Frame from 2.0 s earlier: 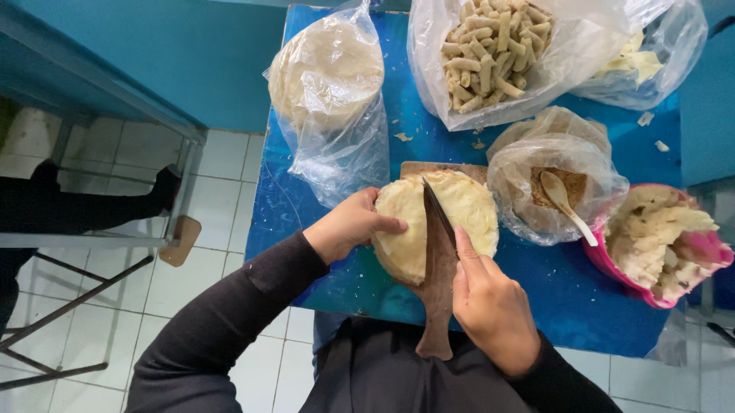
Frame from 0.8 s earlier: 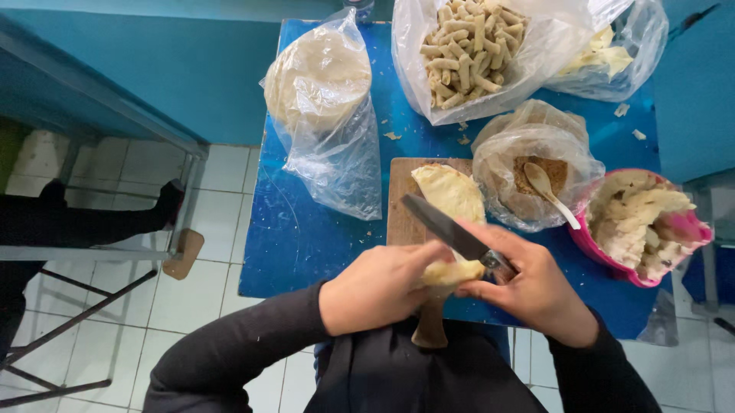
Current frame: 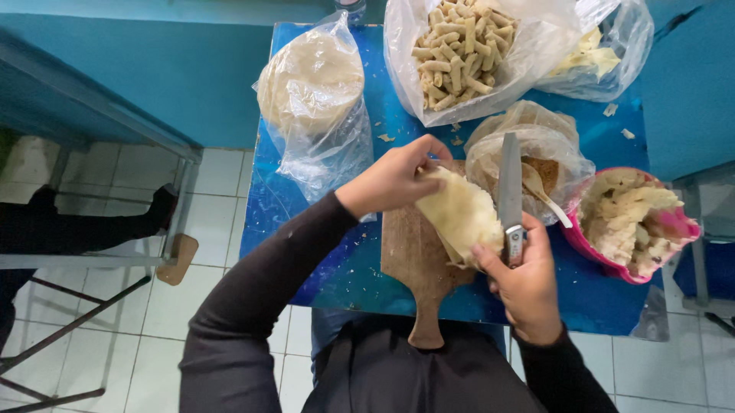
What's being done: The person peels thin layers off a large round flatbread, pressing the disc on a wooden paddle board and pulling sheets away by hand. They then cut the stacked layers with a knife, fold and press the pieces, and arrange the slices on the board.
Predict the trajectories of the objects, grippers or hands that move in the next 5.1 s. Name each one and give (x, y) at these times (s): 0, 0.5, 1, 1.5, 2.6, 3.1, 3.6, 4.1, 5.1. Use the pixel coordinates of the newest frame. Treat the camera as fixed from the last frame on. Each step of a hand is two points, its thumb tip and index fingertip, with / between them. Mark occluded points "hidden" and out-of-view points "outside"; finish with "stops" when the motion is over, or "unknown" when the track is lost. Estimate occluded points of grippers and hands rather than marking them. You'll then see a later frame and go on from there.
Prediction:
kitchen knife: (511, 197) (497, 206) (490, 209) (495, 213) (523, 218) stops
left hand: (440, 187)/(444, 161) (449, 186)/(449, 164) (449, 195)/(439, 164) (441, 205)/(432, 176) (449, 206)/(437, 174) (440, 202)/(417, 169) (442, 198)/(433, 166) (434, 202)/(416, 169) (438, 204)/(417, 174)
right hand: (477, 248)/(504, 215) (469, 244)/(497, 220) (468, 245)/(497, 220) (469, 248)/(506, 222) (494, 253)/(525, 230) stops

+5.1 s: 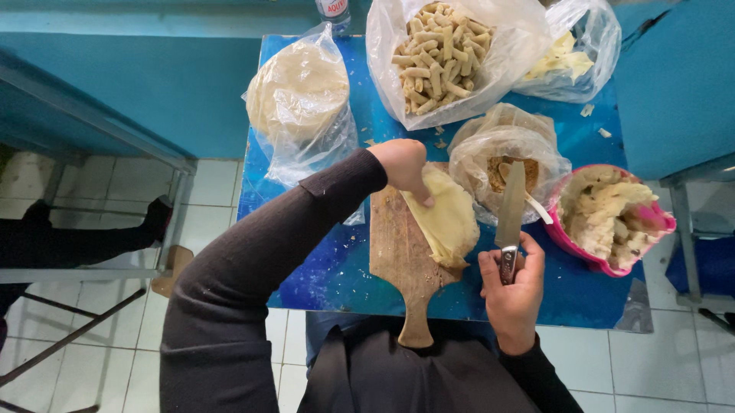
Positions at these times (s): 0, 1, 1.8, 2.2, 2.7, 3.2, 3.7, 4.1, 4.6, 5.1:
kitchen knife: (510, 221) (471, 235) (506, 200) (471, 184) (564, 213) (510, 213) (436, 234) (443, 243) (438, 250) (438, 252)
thick stack of flatbread layers: (444, 216) (471, 169) (419, 219) (422, 214) (430, 220) (434, 218) (432, 223) (432, 225) (429, 236) (435, 236)
browned flatbread scrap: hidden hidden (467, 208) (464, 211) (520, 225) (478, 235) stops
left hand: (429, 207)/(408, 178) (463, 174)/(437, 166) (390, 237)/(368, 236) (411, 270)/(422, 218) (392, 261)/(429, 227) (413, 265)/(431, 221) (403, 254)/(397, 193) (398, 249)/(422, 198) (401, 248)/(432, 223) (425, 225)/(430, 219)
right hand: (482, 255)/(512, 233) (481, 260)/(478, 237) (494, 240)/(516, 214) (476, 219)/(485, 219) (548, 226)/(558, 240) (514, 247)/(527, 239) (461, 281)/(461, 245) (460, 283)/(471, 257) (448, 281)/(465, 283) (445, 278)/(460, 282)

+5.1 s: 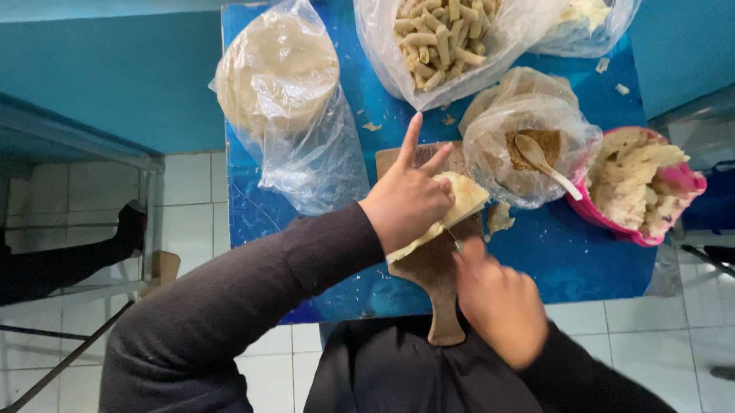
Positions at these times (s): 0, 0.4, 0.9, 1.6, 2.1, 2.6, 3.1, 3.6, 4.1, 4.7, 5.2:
kitchen knife: (451, 235) (442, 225) (449, 236) (577, 81) (578, 88) stops
thick stack of flatbread layers: (442, 216) (442, 207) (439, 208) (432, 206) (431, 211) (431, 207) (423, 210) (429, 210) (427, 203) (415, 213) (409, 226)
quarter flatbread stack: hidden hidden hidden hidden hidden hidden hidden hidden hidden (439, 173) (460, 162)
browned flatbread scrap: (500, 218) (500, 218) (500, 218) (500, 218) (495, 220) (624, 20) hidden hidden hidden hidden hidden
left hand: (430, 205)/(434, 198) (432, 198)/(430, 190) (420, 202)/(436, 192) (416, 195)/(432, 184) (417, 193)/(433, 186) (407, 199)/(437, 180) (392, 191)/(407, 178) (413, 184)/(414, 170) (419, 237)/(423, 217) (410, 239)/(414, 222) (381, 214)/(364, 194)
right hand: (457, 257)/(473, 260) (446, 246)/(464, 242) (461, 269)/(476, 267) (591, 95)/(599, 74) (510, 220)/(500, 203) (619, 20)/(627, 26) (449, 171)/(443, 146) (425, 170)/(428, 166) (455, 205)/(448, 179) (457, 192)/(447, 161) (491, 132)/(451, 127)

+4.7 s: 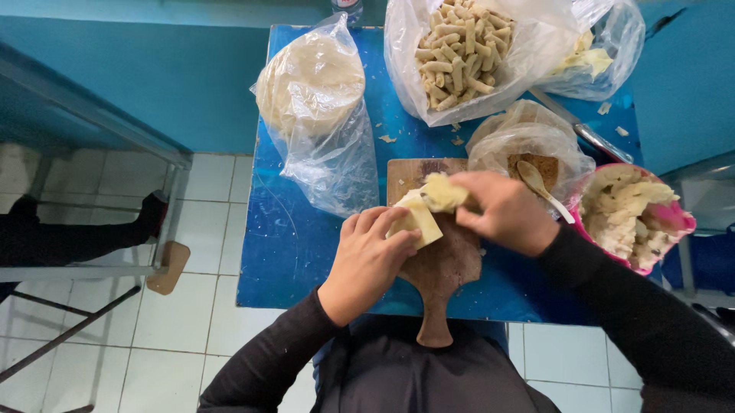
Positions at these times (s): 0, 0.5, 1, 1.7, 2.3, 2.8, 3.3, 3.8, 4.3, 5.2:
thick stack of flatbread layers: (417, 221) (409, 231) (409, 231) (409, 231) (408, 224) (412, 220) (408, 217) (407, 227) (410, 236) (304, 164)
quarter flatbread stack: (446, 193) (465, 183) (351, 202) (364, 170) (375, 143) stops
thin stack of flatbread wedges: hidden hidden hidden hidden hidden (446, 184) (451, 200) (456, 218) (461, 235) (461, 235)
clear plastic bag of round flatbreads: (316, 110) (316, 110) (317, 94) (323, 103) (328, 108) (328, 108) (328, 108) (328, 108) (328, 108) (325, 114)
left hand: (411, 251)/(416, 235) (386, 224)/(372, 202) (345, 144)/(338, 126) (354, 173)/(355, 149) (397, 241)/(390, 236) (414, 253)/(415, 232) (403, 245)/(403, 229) (397, 251)/(391, 243) (371, 209)/(326, 193) (328, 217)/(345, 182)
right hand: (461, 213)/(454, 183) (497, 158)/(460, 151) (365, 192)/(346, 161) (351, 150)/(363, 130) (434, 245)/(429, 237) (462, 186)/(459, 184) (437, 237)/(402, 207) (411, 231)/(419, 202) (419, 239)/(419, 213) (371, 196)/(370, 168)

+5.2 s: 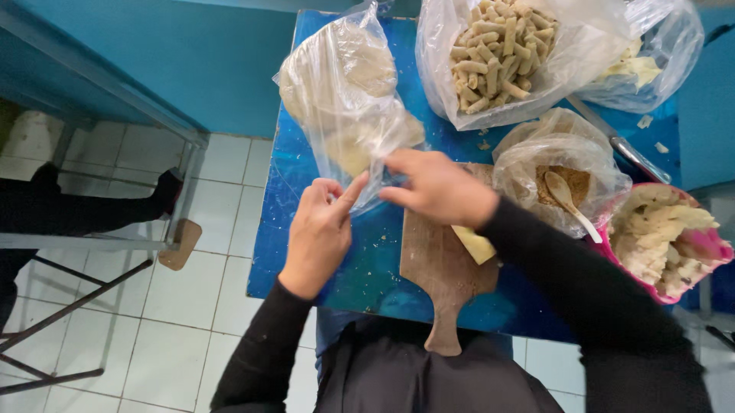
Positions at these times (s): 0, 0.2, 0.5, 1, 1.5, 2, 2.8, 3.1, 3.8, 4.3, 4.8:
thin stack of flatbread wedges: (475, 243) (475, 243) (472, 236) (460, 182) (441, 196) (449, 206) (409, 160) (441, 188) (452, 221) (453, 216) (448, 208)
clear plastic bag of round flatbreads: (347, 106) (344, 109) (329, 116) stops
single thin flatbread wedge: hidden hidden hidden hidden hidden (462, 203) (443, 205) (444, 201) (445, 192) (445, 192) hidden
torn flatbread sheet: hidden hidden hidden hidden hidden hidden hidden hidden (480, 200) (657, 62) hidden
left hand: (341, 210)/(362, 178) (313, 219)/(331, 204) (276, 201)/(277, 207) (447, 203)/(453, 159) (424, 188)/(455, 179) (446, 230)/(458, 190) (395, 187)/(403, 141) (418, 217)/(441, 172) (449, 232)/(471, 205) (439, 228)/(468, 197) (423, 230)/(460, 188)
right hand: (387, 193)/(388, 164) (466, 212)/(460, 187) (477, 242)/(479, 217) (457, 193)/(469, 156) (455, 229)/(452, 212) (482, 211)/(476, 209) (446, 235)/(445, 221) (453, 231)/(455, 215) (499, 197)/(492, 197) (688, 39)/(675, 42) (481, 220)/(478, 206)

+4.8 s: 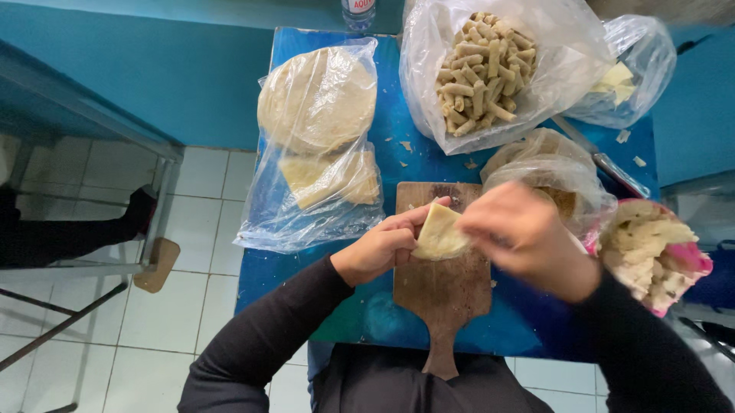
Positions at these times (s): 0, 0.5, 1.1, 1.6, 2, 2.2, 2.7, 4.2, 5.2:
thin stack of flatbread wedges: (440, 233) (439, 234) (407, 188) (419, 197) (438, 223) (438, 223) (425, 216) (437, 231) (440, 241)
left hand: (412, 246)/(447, 201) (426, 245)/(447, 201) (393, 203)/(397, 151) (405, 212)/(413, 162) (416, 242)/(439, 187) (422, 247)/(438, 186) (408, 226)/(408, 163) (415, 258)/(434, 188) (428, 258)/(436, 186)
right hand: (470, 236)/(467, 223) (464, 237)/(458, 234) (448, 245)/(448, 235) (432, 257)/(436, 240) (443, 251)/(440, 239) (450, 248)/(446, 237) (502, 216)/(500, 212) (441, 269)/(438, 254) (476, 234)/(467, 228)

